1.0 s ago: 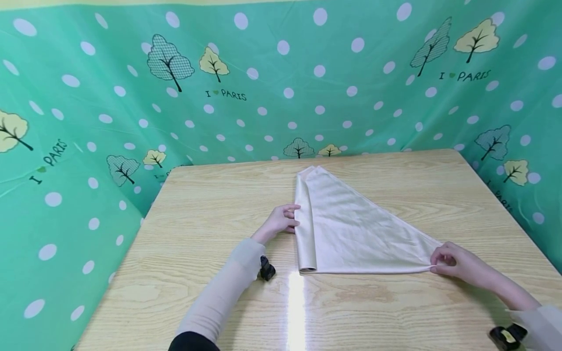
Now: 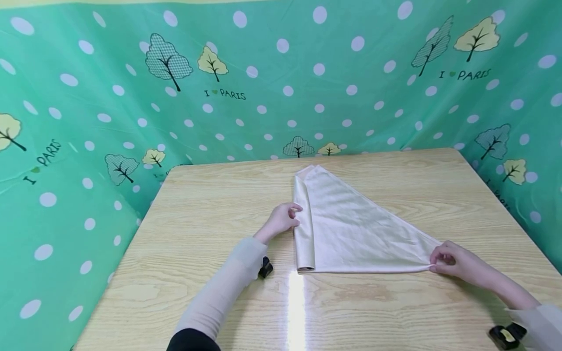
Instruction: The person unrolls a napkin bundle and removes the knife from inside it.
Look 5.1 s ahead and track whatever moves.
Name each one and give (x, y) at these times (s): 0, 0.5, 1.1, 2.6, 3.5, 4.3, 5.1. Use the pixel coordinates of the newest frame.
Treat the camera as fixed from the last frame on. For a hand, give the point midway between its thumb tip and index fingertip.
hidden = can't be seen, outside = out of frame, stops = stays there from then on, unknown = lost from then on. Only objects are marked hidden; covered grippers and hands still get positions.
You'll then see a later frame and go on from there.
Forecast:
left hand: (298, 217) (309, 221) (311, 227) (297, 224) (278, 224) (278, 223) (292, 240)

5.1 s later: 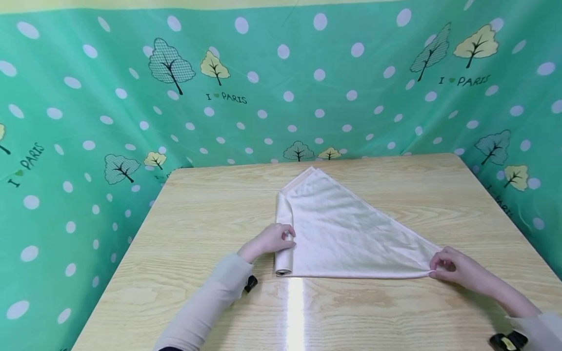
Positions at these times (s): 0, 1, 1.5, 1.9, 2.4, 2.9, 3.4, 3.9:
left hand: (292, 243) (287, 241) (285, 239) (277, 236) (267, 236) (262, 236) (258, 237) (257, 238)

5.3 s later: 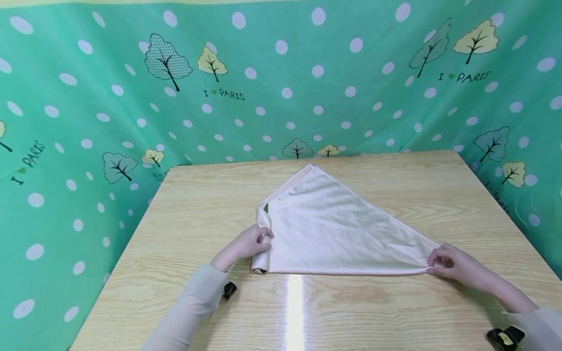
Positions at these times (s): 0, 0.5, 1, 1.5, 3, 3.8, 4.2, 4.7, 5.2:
black-handled knife: (263, 237) (263, 237) (264, 237) (264, 236) (244, 236) stops
left hand: (268, 244) (266, 245) (265, 247) (263, 245) (238, 242) (239, 241) (247, 248) stops

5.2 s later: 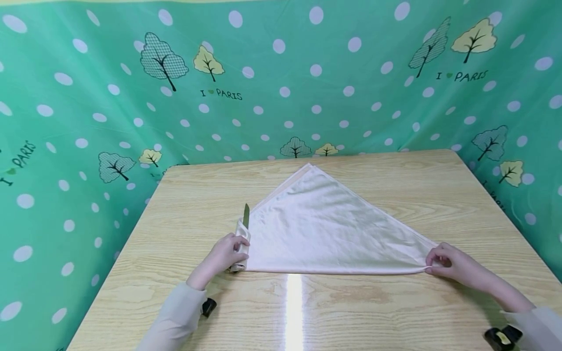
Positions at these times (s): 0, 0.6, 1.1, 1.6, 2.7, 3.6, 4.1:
black-handled knife: (242, 236) (242, 236) (232, 235) stops
left hand: (245, 253) (239, 249) (227, 246) (220, 245) (218, 249) (223, 268) (224, 268)

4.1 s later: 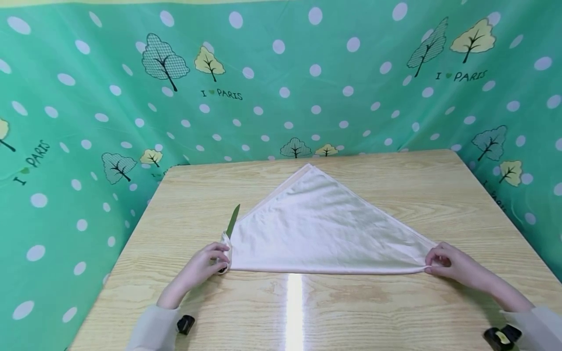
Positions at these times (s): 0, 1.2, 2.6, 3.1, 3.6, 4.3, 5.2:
left hand: (224, 266) (195, 254) (171, 254) (178, 241) (202, 239) (219, 246) (222, 250)

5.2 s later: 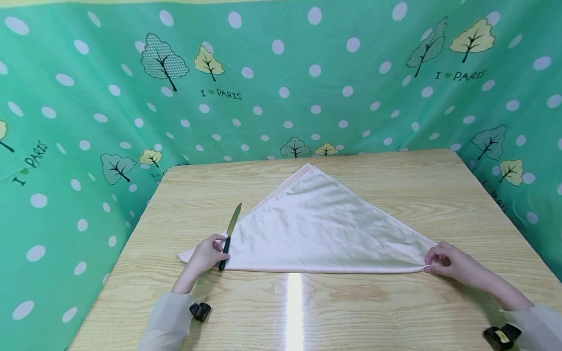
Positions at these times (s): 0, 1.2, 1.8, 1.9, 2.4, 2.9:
black-handled knife: (229, 235) (227, 215) (233, 199) stops
left hand: (222, 249) (219, 229) (226, 209) stops

